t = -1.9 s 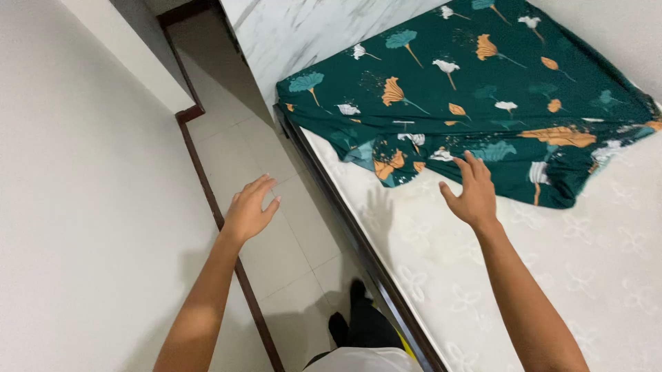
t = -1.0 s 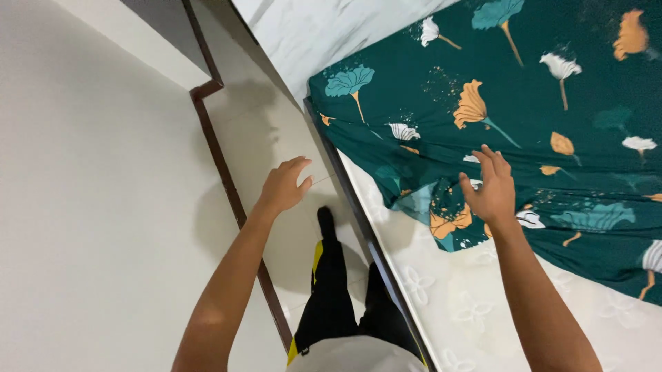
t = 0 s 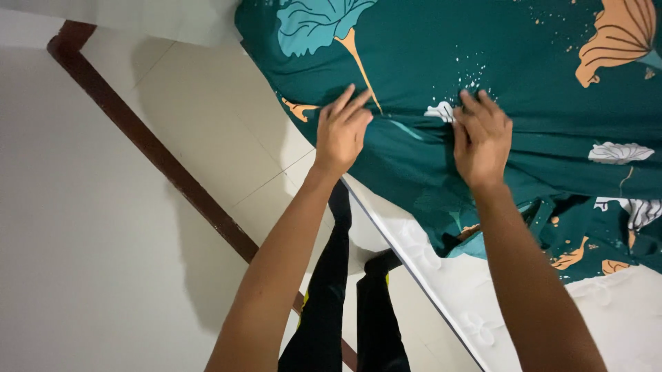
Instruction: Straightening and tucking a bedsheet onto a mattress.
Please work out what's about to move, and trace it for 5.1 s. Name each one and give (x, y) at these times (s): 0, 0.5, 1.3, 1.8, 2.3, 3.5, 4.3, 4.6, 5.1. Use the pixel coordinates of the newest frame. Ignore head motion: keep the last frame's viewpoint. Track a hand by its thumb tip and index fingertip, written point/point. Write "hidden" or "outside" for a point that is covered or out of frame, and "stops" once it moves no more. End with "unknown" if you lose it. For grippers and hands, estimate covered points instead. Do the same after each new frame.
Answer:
dark green floral bedsheet: (486, 109) (480, 105) (468, 126) (479, 130) (479, 132) (482, 133) (461, 111) (454, 93) (479, 72)
left hand: (368, 119)/(367, 120) (335, 147)/(331, 133) (314, 188)/(324, 171) (358, 173)/(358, 154) (352, 202)/(352, 199) (379, 184)/(378, 180) (313, 107)/(299, 80) (337, 49)/(328, 8) (334, 44)/(329, 1)
right hand: (458, 123)/(456, 115) (382, 160)/(390, 127) (327, 214)/(329, 193) (401, 180)/(401, 161) (398, 210)/(396, 206) (424, 182)/(422, 177) (394, 101)/(405, 71) (392, 62)/(417, 19) (397, 57)/(420, 19)

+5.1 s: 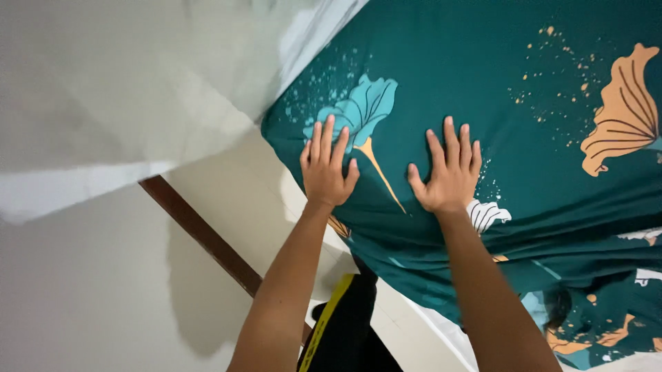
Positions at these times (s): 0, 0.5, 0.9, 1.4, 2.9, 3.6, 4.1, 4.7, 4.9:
dark green floral bedsheet: (491, 160) (494, 178) (468, 184) (446, 187) (410, 188) outside stops
left hand: (354, 160)/(346, 128) (356, 163)/(349, 132) (351, 161)/(345, 131) (350, 164)/(344, 130) (276, 160)/(275, 148) (271, 205)/(272, 187) outside outside outside
right hand: (412, 165)/(429, 133) (408, 170)/(431, 144) (397, 185)/(426, 163) (397, 185)/(425, 163) (301, 193)/(304, 166) (336, 234)/(337, 220) outside unknown

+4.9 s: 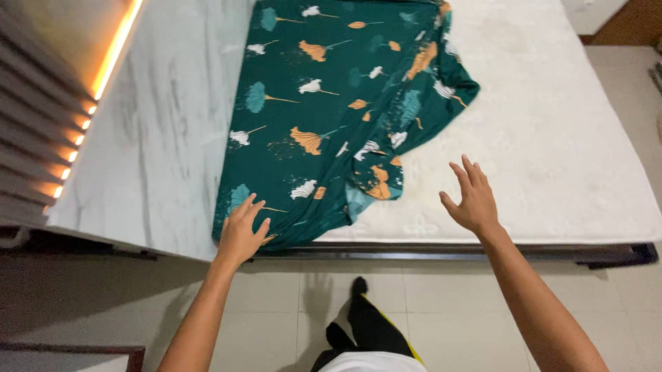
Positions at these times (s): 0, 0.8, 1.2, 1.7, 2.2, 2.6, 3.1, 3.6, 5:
dark green floral bedsheet: (336, 109) (336, 109) (336, 109) (336, 109) (336, 109) (336, 109) (336, 109) (360, 135) (351, 142)
left hand: (268, 222)/(263, 202) (397, 200)/(389, 182) (394, 202)/(383, 184) (357, 175)/(349, 164) (355, 173)/(348, 165) (374, 173)/(364, 158) (374, 176)/(361, 162) (398, 183)/(393, 173) (380, 173)/(381, 171)
right hand: (442, 195)/(452, 163) (550, 190)/(558, 158) (533, 168)/(537, 139) (470, 142)/(467, 117) (435, 144)/(429, 125) (409, 151)/(400, 134) (395, 154)/(378, 144) (434, 163)/(424, 157) (400, 160)/(397, 158)

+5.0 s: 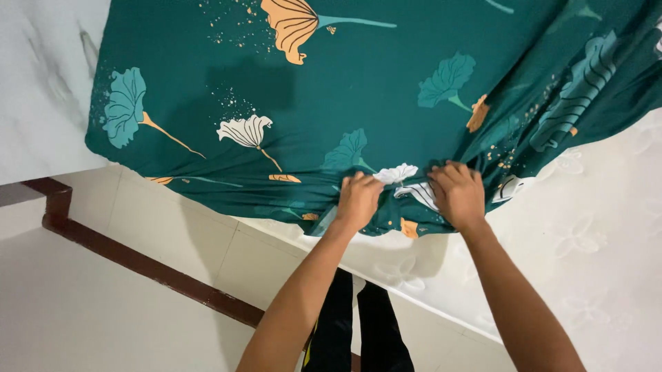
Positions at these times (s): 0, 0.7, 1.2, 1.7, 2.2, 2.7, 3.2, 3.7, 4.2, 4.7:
dark green floral bedsheet: (357, 98) (337, 128) (352, 143) (349, 156) (440, 60) stops
left hand: (379, 189)/(384, 184) (306, 231)/(294, 195) (296, 214)/(299, 202) (307, 263)/(298, 246) outside/(306, 362) outside outside outside outside outside
right hand: (432, 183)/(430, 175) (350, 211)/(356, 178) (360, 220)/(355, 204) (364, 269)/(356, 237) outside/(560, 355) outside outside outside outside outside

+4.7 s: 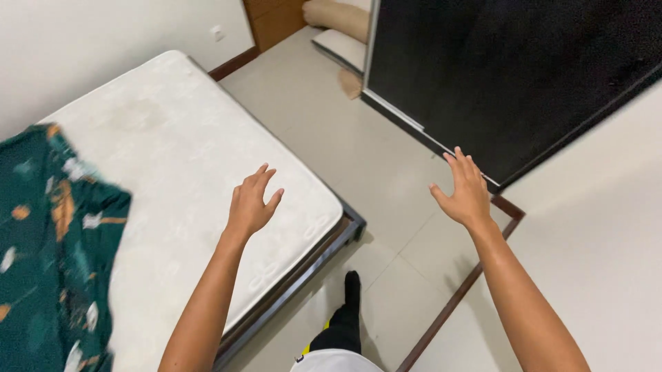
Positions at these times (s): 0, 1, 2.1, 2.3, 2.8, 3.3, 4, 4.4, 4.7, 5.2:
left hand: (281, 193)/(273, 173) (368, 55)/(363, 40) (315, 11)/(302, 2) (289, 9)/(276, 1) (248, 13)/(232, 9) (223, 1)/outside (176, 9)/(160, 10) (144, 9)/(129, 11) (137, 8)/(122, 12) outside
right hand: (432, 186)/(446, 154) (472, 65)/(487, 36) outside outside outside outside outside outside outside outside

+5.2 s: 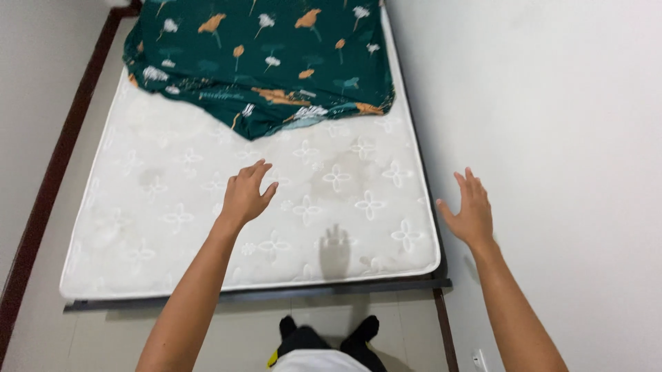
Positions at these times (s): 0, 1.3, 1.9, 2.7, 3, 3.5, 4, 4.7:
dark green floral bedsheet: (264, 57) (264, 57) (264, 57) (264, 57) (264, 57) (309, 95) (310, 100) (311, 103)
left hand: (275, 185)/(270, 166) (255, 165)/(248, 155) (289, 161)/(282, 149) (311, 150)/(305, 138) (311, 153)/(306, 142) (310, 155)/(305, 144) (308, 144)/(301, 139) (304, 120)/(305, 115)
right hand: (438, 204)/(456, 175) (372, 149)/(377, 128) (345, 149)/(347, 133) (341, 148)/(346, 134) (338, 135)/(341, 123) (339, 131)/(337, 127) (341, 139)/(339, 133) (342, 140)/(340, 135)

